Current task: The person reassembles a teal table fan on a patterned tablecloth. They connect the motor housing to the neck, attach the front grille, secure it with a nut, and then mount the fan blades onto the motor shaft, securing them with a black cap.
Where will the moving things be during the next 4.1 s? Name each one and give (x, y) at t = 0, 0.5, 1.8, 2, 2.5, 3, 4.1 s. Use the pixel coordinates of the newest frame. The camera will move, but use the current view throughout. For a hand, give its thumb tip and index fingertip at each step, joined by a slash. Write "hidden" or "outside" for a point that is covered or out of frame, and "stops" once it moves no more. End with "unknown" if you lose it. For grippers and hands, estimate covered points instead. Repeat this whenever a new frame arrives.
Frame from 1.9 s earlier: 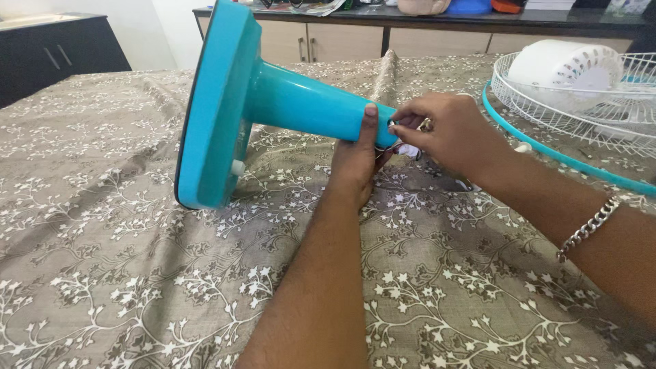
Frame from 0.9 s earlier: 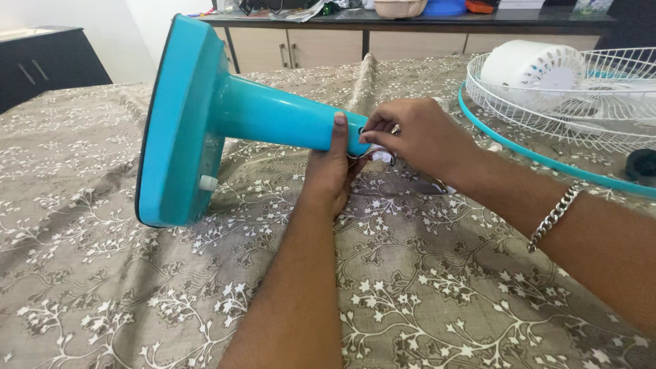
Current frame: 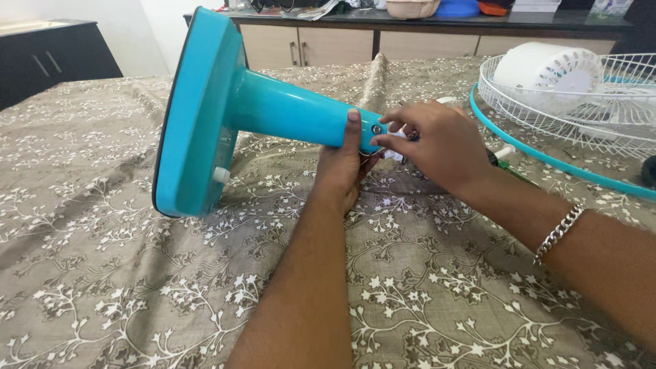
right hand: (375, 144)/(385, 125) (374, 138)/(392, 123) (382, 143)/(379, 132) (380, 140)/(383, 131) (372, 142)/(393, 125) (381, 141)/(399, 118) (368, 142)/(387, 111)

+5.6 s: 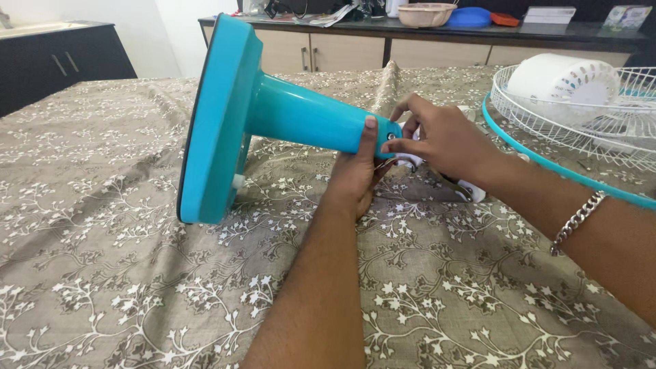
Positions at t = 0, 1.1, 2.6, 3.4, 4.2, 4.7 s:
left hand: (367, 122)/(375, 127) (359, 120)/(373, 130) (355, 122)/(368, 130) (352, 119)/(364, 128) (358, 105)/(366, 132) (330, 119)/(356, 121)
right hand: (384, 150)/(399, 119) (395, 146)/(388, 123) (391, 141)/(385, 120) (387, 140)/(383, 118) (419, 131)/(421, 113) (419, 123)/(441, 108)

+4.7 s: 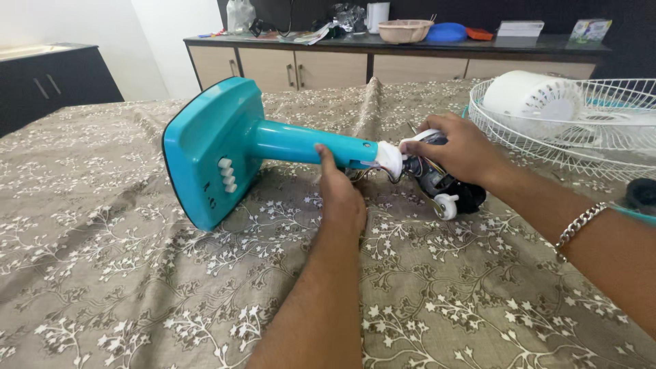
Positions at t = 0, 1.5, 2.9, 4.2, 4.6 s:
left hand: (317, 148)/(343, 148) (365, 117)/(333, 147) (353, 147)/(309, 163) (344, 152)/(352, 150) (356, 154)/(346, 150)
right hand: (403, 151)/(423, 135) (436, 124)/(458, 138) (404, 191)/(408, 178) (448, 113)/(449, 108) (411, 151)/(416, 138)

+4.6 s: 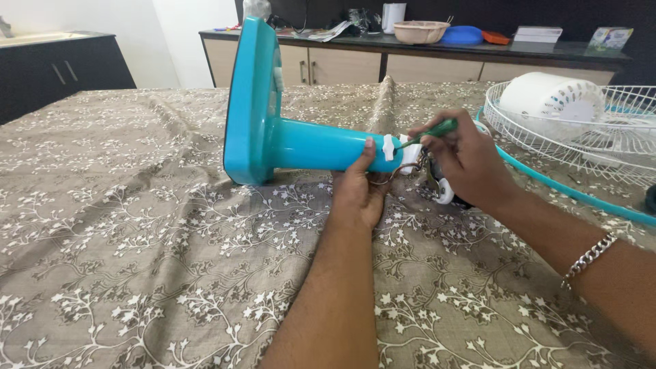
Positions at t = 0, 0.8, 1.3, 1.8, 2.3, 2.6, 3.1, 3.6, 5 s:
left hand: (371, 141)/(360, 138) (374, 146)/(364, 140) (372, 143)/(377, 143) (379, 143)/(379, 143) (380, 138)/(367, 139) (377, 138)/(358, 140) (379, 139)/(358, 140) (380, 140)/(358, 142) (376, 144)/(363, 143)
right hand: (427, 139)/(434, 126) (420, 139)/(424, 120) (422, 134)/(418, 92) (415, 139)/(409, 108) (412, 141)/(406, 119) (423, 128)/(415, 102) (421, 127)/(417, 83) (422, 122)/(423, 72) (418, 130)/(425, 77)

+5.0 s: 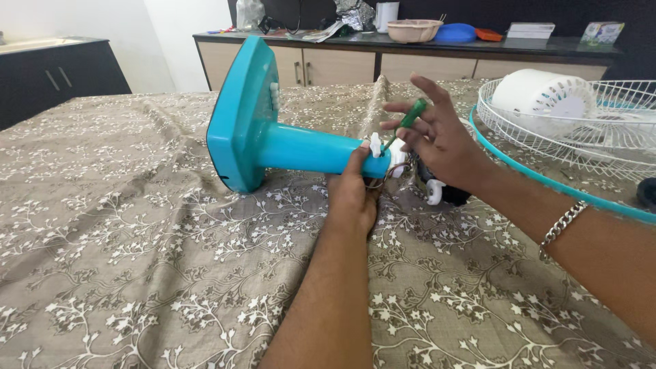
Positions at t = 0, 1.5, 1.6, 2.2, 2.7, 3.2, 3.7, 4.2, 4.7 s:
left hand: (365, 148)/(353, 147) (368, 142)/(351, 143) (369, 144)/(350, 145) (369, 144)/(350, 146) (366, 145)/(353, 146) (368, 145)/(352, 146) (366, 146)/(334, 145) (362, 145)/(333, 156) (360, 140)/(337, 147)
right hand: (405, 133)/(410, 81) (405, 129)/(403, 84) (408, 126)/(411, 74) (404, 132)/(402, 90) (406, 138)/(406, 104) (402, 136)/(402, 95) (445, 89)/(456, 56) (483, 175)/(476, 155) (552, 62)/(597, 38)

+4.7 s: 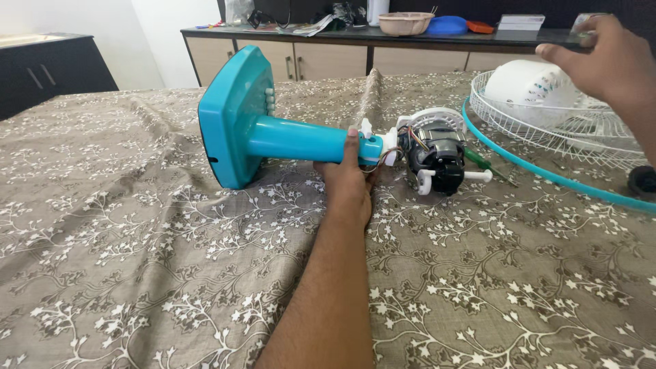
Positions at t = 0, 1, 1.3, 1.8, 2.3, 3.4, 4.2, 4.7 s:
left hand: (353, 134)/(330, 142) (338, 140)/(310, 156) (432, 90)/(362, 64) (485, 71)/(419, 42) (372, 140)/(375, 150) (350, 99)/(355, 106) (343, 74)/(351, 73) (377, 83)/(366, 99)
right hand: (543, 56)/(587, 32) outside/(554, 17) (535, 29)/(463, 78) (480, 153)/(510, 67) (591, 74)/(533, 97) (616, 146)/(572, 152) (494, 173)/(473, 127) (466, 158)/(453, 158)

